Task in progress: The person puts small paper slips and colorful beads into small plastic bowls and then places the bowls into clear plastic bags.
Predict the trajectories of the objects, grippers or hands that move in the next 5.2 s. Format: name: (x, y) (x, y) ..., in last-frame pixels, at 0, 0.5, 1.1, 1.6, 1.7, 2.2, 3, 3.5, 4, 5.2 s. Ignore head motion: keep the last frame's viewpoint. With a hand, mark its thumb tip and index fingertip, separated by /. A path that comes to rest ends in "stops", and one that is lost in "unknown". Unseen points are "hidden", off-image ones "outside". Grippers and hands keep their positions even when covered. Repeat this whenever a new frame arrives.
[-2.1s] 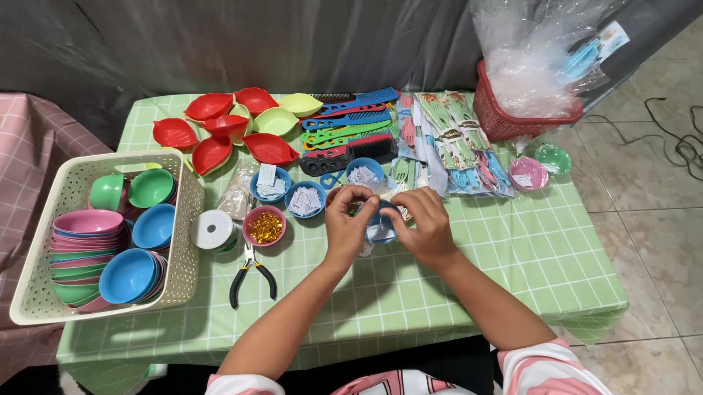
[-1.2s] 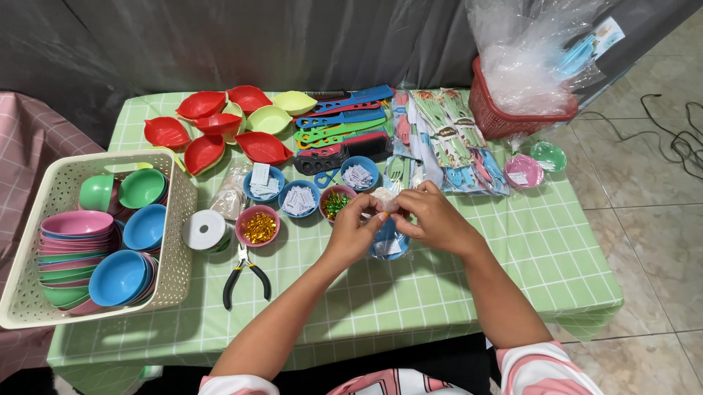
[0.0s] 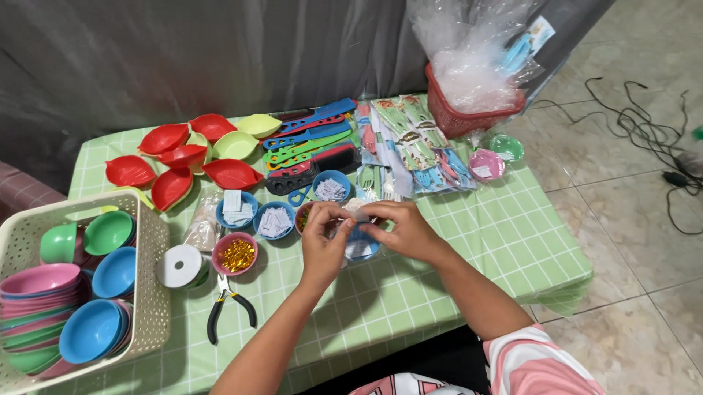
blue bowl wrapped in clear bag: (359, 242) (512, 202) (493, 200) stops
clear plastic bag: hidden hidden hidden hidden hidden (513, 60) (346, 228) (352, 229) (375, 249) (392, 246)
left hand: (353, 217)/(350, 217) (323, 203)/(314, 187) (339, 219)/(333, 210) (339, 220)/(334, 212) (340, 220)/(336, 213) (337, 217)/(339, 206) (325, 209)/(315, 210) (328, 221)/(315, 195) (328, 217)/(329, 210) (98, 277)/(97, 268)
right hand: (364, 228)/(358, 215) (516, 191)/(517, 183) (489, 85)/(490, 84) (478, 95)/(477, 94) (482, 83)/(479, 91) (550, 35)/(537, 31) (340, 203)/(337, 189) (352, 195)/(355, 168) (356, 226)/(343, 172) (378, 205)/(377, 202)

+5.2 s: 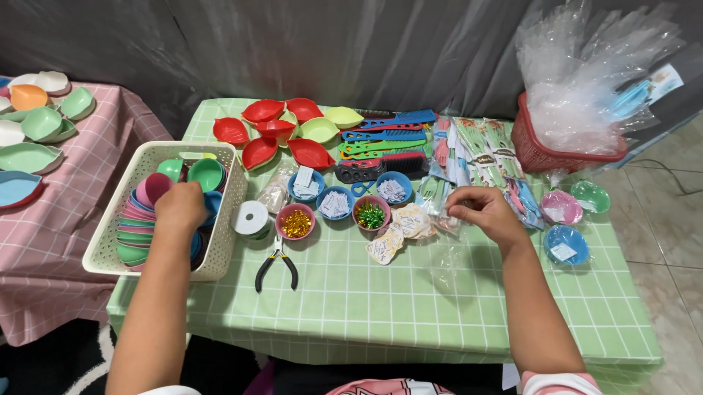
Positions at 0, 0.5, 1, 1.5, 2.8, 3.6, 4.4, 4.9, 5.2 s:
small blue plastic bowl: (210, 206) (263, 175) (414, 186) (414, 195) (416, 204) (444, 181) (414, 199) (406, 205) (408, 203)
clear plastic bag: (448, 255) (445, 265) (411, 247) (438, 239) (432, 241) (452, 220) (431, 235) (423, 239) (421, 239)
white paper slip: (304, 177) (304, 177) (304, 177) (304, 177) (304, 177) (304, 177) (341, 160) (404, 195) (404, 206)
left hand: (195, 206)/(196, 199) (243, 176)/(242, 136) (400, 194)/(399, 173) (402, 208)/(398, 185) (402, 199)/(403, 184) (283, 177)/(288, 172) (328, 160)/(330, 157) (392, 196)/(388, 197) (397, 199)/(404, 194)
right hand: (446, 211)/(446, 209) (447, 212)/(445, 219) (424, 221)/(421, 224) (436, 196)/(448, 160) (440, 196)/(425, 176) (462, 185)/(459, 162) (429, 197)/(424, 176) (417, 206)/(413, 181) (420, 203)/(418, 180)

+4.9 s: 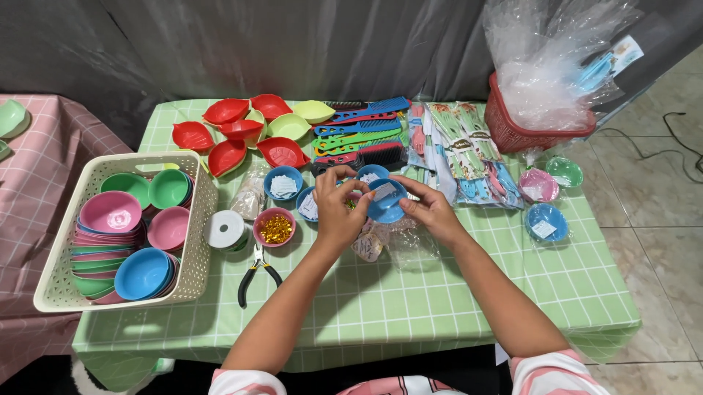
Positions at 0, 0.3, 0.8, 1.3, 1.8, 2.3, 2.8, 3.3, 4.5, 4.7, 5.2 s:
small blue plastic bowl: (386, 201) (387, 199) (394, 212) (382, 237) (384, 254) (388, 222) (407, 225) (422, 260) (423, 259) (423, 258) (419, 236)
clear plastic bag: (406, 234) (404, 235) (407, 241) (377, 251) (384, 249) (395, 217) (412, 220) (423, 252) (423, 251) (424, 253) (420, 228)
white paper slip: (382, 191) (384, 203) (392, 216) (379, 241) (379, 254) (387, 226) (406, 229) (420, 266) (421, 266) (421, 264) (415, 235)
green twist tie: hidden hidden hidden hidden hidden hidden hidden hidden (397, 216) (418, 206) (458, 226)
left hand: (371, 193)/(366, 195) (375, 196)/(382, 190) (384, 198)/(384, 190) (379, 195)/(372, 198) (383, 199)/(377, 199) (410, 232)/(390, 193) (407, 229)/(380, 177) (352, 216)/(352, 206) (399, 219)/(398, 215) (401, 221)/(398, 215) (405, 224)/(393, 211)
right hand: (396, 201)/(391, 176) (400, 198)/(395, 173) (404, 192)/(404, 191) (396, 214)/(400, 218) (396, 218)/(397, 221) (408, 198)/(413, 199) (432, 197)/(436, 191) (428, 223)/(409, 201) (400, 218)/(401, 211) (428, 205)/(424, 203) (446, 211)/(443, 206)

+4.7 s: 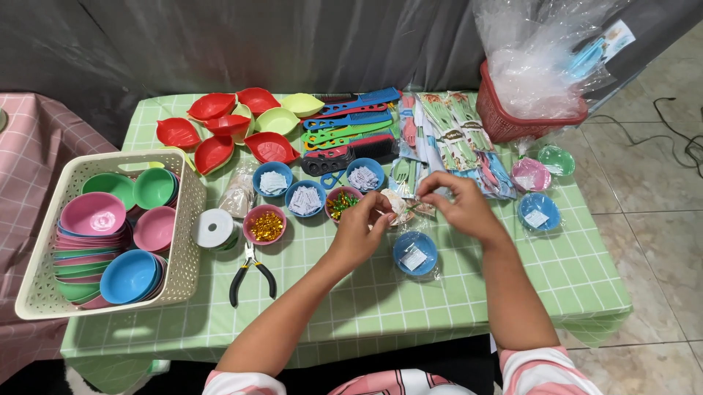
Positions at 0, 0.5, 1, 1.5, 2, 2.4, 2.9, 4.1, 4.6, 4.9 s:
small blue plastic bowl: (415, 252) (410, 231) (399, 229) (382, 241) (381, 227) (388, 237) (386, 243) (393, 219) (392, 237) (386, 224)
clear plastic bag: (416, 247) (411, 222) (397, 222) (382, 235) (378, 223) (386, 233) (385, 239) (393, 214) (392, 231) (387, 217)
white paper slip: (413, 258) (407, 229) (394, 232) (380, 239) (380, 227) (389, 241) hidden hidden (389, 238) (380, 230)
green twist tie: (409, 200) (450, 219) (450, 219) (450, 219) (450, 219) (450, 219) (450, 219) (450, 219) (450, 219) hidden
left hand: (393, 215)/(389, 209) (396, 218)/(383, 205) (375, 194)/(354, 168) (391, 208)/(391, 201) (375, 206)/(374, 197) (377, 203)/(380, 199) (383, 209)/(380, 209) (388, 205)/(393, 194) (394, 214)/(395, 205) (381, 200)/(381, 194)
right hand: (419, 198)/(415, 196) (437, 204)/(435, 199) (392, 227)/(384, 203) (381, 218)/(370, 217) (382, 203)/(367, 203) (379, 211)/(377, 217) (372, 235)/(377, 226) (394, 198)/(371, 180) (385, 205)/(362, 181) (400, 200)/(403, 183)

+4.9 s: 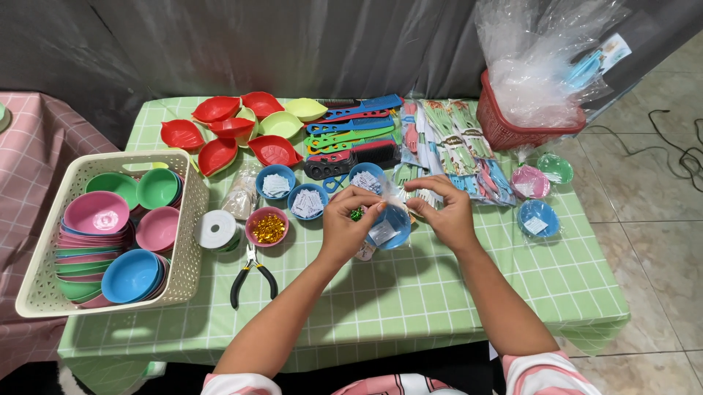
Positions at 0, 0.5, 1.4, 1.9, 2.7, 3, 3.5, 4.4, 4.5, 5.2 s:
small blue plastic bowl: (389, 227) (395, 222) (405, 242) (380, 228) (389, 242) (390, 246) (385, 249) (377, 238) (377, 241) (394, 231)
clear plastic bag: (390, 221) (394, 218) (403, 238) (377, 225) (389, 236) (390, 243) (386, 245) (379, 236) (379, 238) (397, 226)
white paper slip: (383, 233) (390, 225) (407, 245) (383, 233) (388, 252) (389, 255) (384, 255) (371, 241) (373, 245) (383, 243)
green twist tie: hidden hidden hidden (450, 224) (388, 219) (392, 220) (391, 220) (389, 212) (390, 215) hidden
left hand: (384, 204)/(385, 198) (393, 208)/(395, 206) (398, 231)/(395, 222) (375, 210)/(368, 208) (389, 220)/(388, 212) (389, 223)/(390, 216) (390, 219)/(389, 215) (385, 207)/(383, 200) (384, 214)/(388, 210) (394, 213)/(401, 214)
right hand: (403, 204)/(406, 187) (394, 205)/(399, 204) (391, 230)/(395, 212) (455, 234)/(450, 228) (395, 216)/(388, 209) (396, 218)/(400, 185) (403, 218)/(395, 202) (392, 218)/(395, 217) (391, 221)/(394, 219) (399, 201)/(403, 201)

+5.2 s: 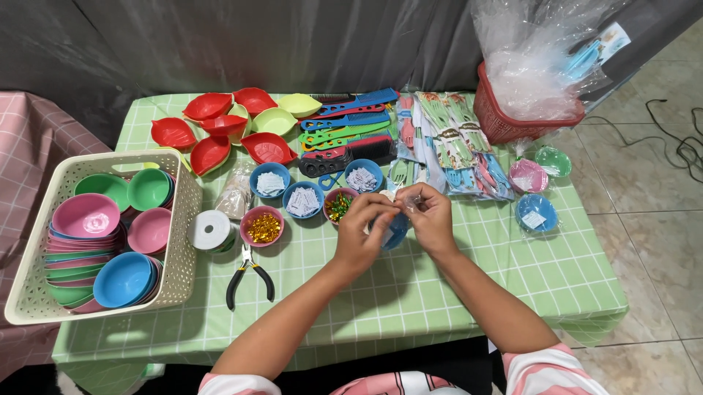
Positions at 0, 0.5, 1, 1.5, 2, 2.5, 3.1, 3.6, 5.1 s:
small blue plastic bowl: (390, 228) (388, 235) (397, 239) (392, 239) (399, 240) (398, 226) (388, 233) (597, 185) (555, 191)
clear plastic bag: (393, 223) (390, 230) (395, 234) (391, 234) (399, 236) (393, 223) (386, 232) (596, 179) (554, 189)
white paper slip: (380, 241) (387, 240) (397, 246) (392, 246) hidden hidden (388, 239) (589, 190) (552, 198)
left hand: (390, 210)/(397, 211) (384, 214)/(385, 203) (390, 219)/(386, 208) (387, 212)/(384, 209) (392, 216)/(391, 209) (382, 212)/(384, 203) (371, 207)/(376, 206) (373, 207)/(376, 183) (375, 203)/(373, 187)
right hand: (396, 198)/(399, 197) (384, 208)/(393, 195) (391, 207)/(400, 189) (385, 206)/(391, 184) (386, 209)/(396, 196) (389, 205)/(389, 211) (383, 207)/(379, 209) (613, 171)/(614, 162) (590, 74)/(580, 72)

